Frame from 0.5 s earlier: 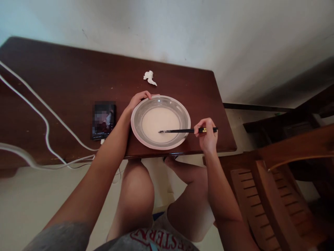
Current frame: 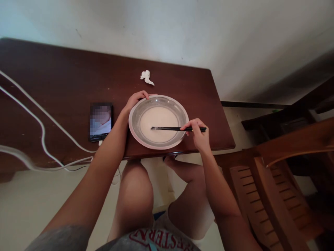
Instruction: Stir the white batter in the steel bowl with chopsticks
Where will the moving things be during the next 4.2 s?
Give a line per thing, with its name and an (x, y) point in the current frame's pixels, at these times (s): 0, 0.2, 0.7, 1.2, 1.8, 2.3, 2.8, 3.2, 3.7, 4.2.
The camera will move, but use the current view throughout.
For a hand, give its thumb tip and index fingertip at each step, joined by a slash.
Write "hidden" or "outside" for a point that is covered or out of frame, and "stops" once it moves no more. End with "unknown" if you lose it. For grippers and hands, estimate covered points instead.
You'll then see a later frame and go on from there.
pair of black chopsticks: (178, 129) (186, 125) (182, 130) (178, 128) (186, 130) (183, 130) (182, 127) (184, 126) (189, 131) (180, 131)
right hand: (194, 120)/(188, 127) (200, 118)/(193, 128) (197, 120)/(190, 130) (192, 122)/(187, 131) (202, 119)/(197, 128) (195, 123)/(194, 129) (192, 122)/(190, 129) (193, 122)/(189, 129) (200, 119)/(195, 128) (192, 121)/(188, 130)

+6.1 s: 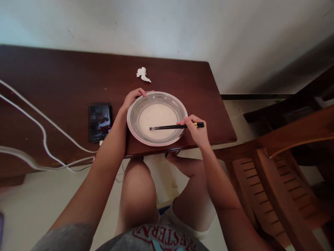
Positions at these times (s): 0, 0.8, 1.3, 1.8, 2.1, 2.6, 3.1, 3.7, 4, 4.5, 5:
pair of black chopsticks: (177, 127) (176, 125) (184, 123) (177, 127) (180, 127) (176, 124) (184, 122) (176, 126) (179, 126) (177, 122) (185, 122)
left hand: (145, 96)/(144, 96) (145, 94)/(144, 97) (145, 95)/(144, 96) (145, 95)/(144, 97) (145, 95)/(144, 97) (145, 94)/(144, 96) (145, 94)/(143, 97) (144, 95)/(149, 87) (144, 95)/(150, 87) (146, 95)/(148, 95) (147, 96)/(148, 97)

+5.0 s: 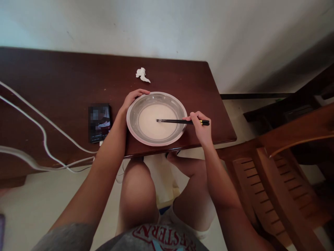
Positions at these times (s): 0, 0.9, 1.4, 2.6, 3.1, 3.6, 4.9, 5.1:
pair of black chopsticks: (183, 121) (173, 124) (179, 120) (184, 122) (176, 125) (175, 122) (179, 125) (179, 120)
right hand: (189, 113)/(186, 122) (182, 118)/(179, 123) (185, 115)/(182, 121) (191, 112)/(187, 121) (183, 117)/(181, 124) (181, 118)/(178, 122) (185, 115)/(183, 123) (185, 115)/(182, 121)

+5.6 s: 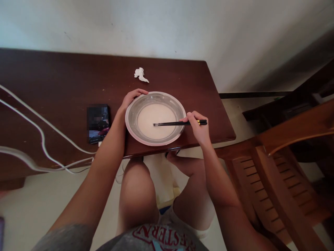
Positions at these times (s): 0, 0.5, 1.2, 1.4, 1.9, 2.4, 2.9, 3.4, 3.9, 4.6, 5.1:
pair of black chopsticks: (181, 123) (173, 124) (175, 126) (179, 121) (181, 123) (173, 125) (172, 123) (179, 121) (185, 122) (175, 120) (186, 121)
right hand: (186, 113)/(184, 122) (180, 118)/(178, 123) (182, 116)/(180, 125) (185, 114)/(183, 121) (187, 112)/(184, 122) (181, 117)/(178, 124) (179, 118)/(176, 123) (186, 115)/(184, 122) (191, 111)/(188, 122) (182, 114)/(181, 121) (192, 110)/(189, 120)

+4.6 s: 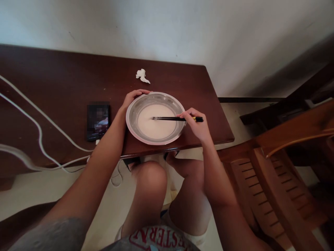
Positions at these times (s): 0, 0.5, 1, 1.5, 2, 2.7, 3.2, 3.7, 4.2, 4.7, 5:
pair of black chopsticks: (177, 119) (188, 120) (185, 122) (178, 116) (193, 117) (185, 116) (189, 121) (176, 122) (187, 117) (184, 123) (189, 120)
right hand: (185, 112)/(183, 119) (194, 109)/(191, 119) (193, 110)/(189, 120) (187, 113)/(184, 118) (199, 107)/(195, 116) (192, 109)/(189, 116) (194, 109)/(191, 119) (185, 115)/(183, 122) (193, 109)/(190, 117) (192, 111)/(188, 121) (195, 110)/(191, 119)

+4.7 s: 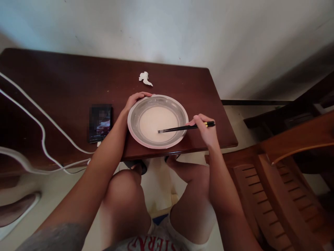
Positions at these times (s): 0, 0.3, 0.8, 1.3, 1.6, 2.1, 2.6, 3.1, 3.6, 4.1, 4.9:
pair of black chopsticks: (186, 128) (191, 125) (178, 127) (184, 122) (178, 125) (188, 123) (180, 128) (183, 123) (186, 126) (175, 127) (180, 123)
right hand: (194, 115)/(190, 125) (197, 114)/(193, 124) (187, 119)/(184, 126) (191, 117)/(188, 123) (186, 121)/(184, 125) (193, 115)/(190, 124) (187, 118)/(185, 126) (189, 117)/(187, 124) (193, 115)/(189, 125) (184, 121)/(181, 127) (187, 118)/(185, 124)

